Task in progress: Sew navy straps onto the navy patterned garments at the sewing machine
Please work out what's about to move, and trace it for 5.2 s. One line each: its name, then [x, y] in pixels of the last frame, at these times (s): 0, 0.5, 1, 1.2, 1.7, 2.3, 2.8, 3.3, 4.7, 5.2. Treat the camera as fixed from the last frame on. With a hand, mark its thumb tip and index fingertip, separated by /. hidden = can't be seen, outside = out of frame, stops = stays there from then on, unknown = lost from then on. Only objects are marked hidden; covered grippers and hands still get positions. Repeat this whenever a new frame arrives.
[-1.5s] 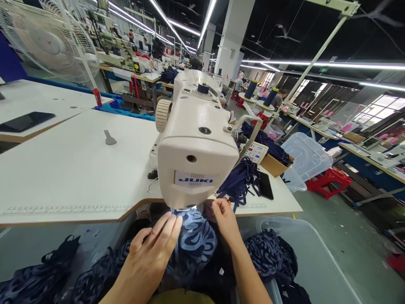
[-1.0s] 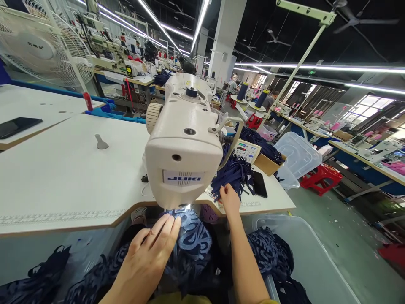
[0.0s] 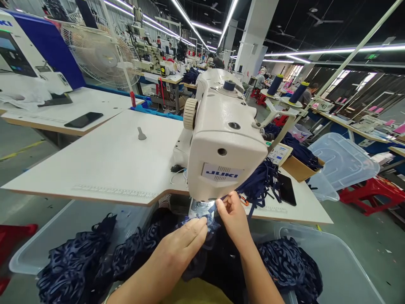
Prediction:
navy patterned garment: [202, 245] [203, 226] [211, 232] [213, 229] [216, 227] [215, 229] [214, 227] [215, 226] [206, 209] [201, 227]
navy strap: [226, 201] [220, 203] hidden hidden hidden hidden hidden hidden [215, 182] [225, 208]
left hand: [193, 240]/[211, 230] [197, 238]/[213, 227] [202, 235]/[214, 221] [203, 232]/[213, 218] [207, 226]/[211, 213] [209, 225]/[208, 210] [209, 226]/[210, 213] [210, 224]/[212, 211] unknown
right hand: [218, 201]/[219, 199] [215, 203]/[216, 204] [216, 200]/[216, 203] [214, 199]/[213, 202] [210, 192]/[202, 185] [212, 195]/[202, 189] [211, 194]/[201, 185] [213, 196]/[203, 187] [209, 188]/[220, 193] [276, 189]/[274, 192]

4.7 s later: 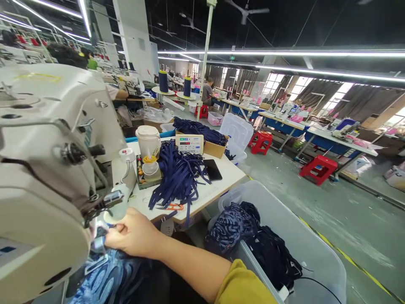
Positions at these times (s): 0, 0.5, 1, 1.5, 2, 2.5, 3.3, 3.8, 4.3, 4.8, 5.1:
navy patterned garment: [104, 277] outside outside outside outside outside outside outside outside [114, 298] [107, 303]
navy strap: [113, 226] [134, 251] [122, 283] outside outside outside outside [123, 281] [114, 265] [121, 257] hidden
right hand: [107, 241]/[124, 236] [189, 187]/[189, 190] [133, 274]/[124, 274] outside outside outside/[109, 303] outside outside [103, 283]/[111, 266] [118, 250]/[118, 254] [106, 250]/[87, 249]

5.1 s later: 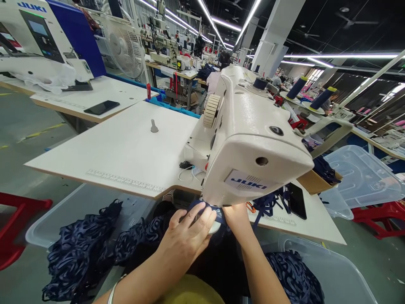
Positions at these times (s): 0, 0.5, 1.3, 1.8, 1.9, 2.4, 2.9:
left hand: [210, 229]/[217, 216] [211, 228]/[217, 215] [198, 232]/[217, 224] [208, 229]/[218, 221] stops
right hand: [221, 197]/[214, 188] [222, 193]/[213, 183] [226, 201]/[225, 207] [223, 199]/[215, 193] [222, 197]/[215, 186] [221, 192]/[216, 180] [221, 198]/[216, 187]

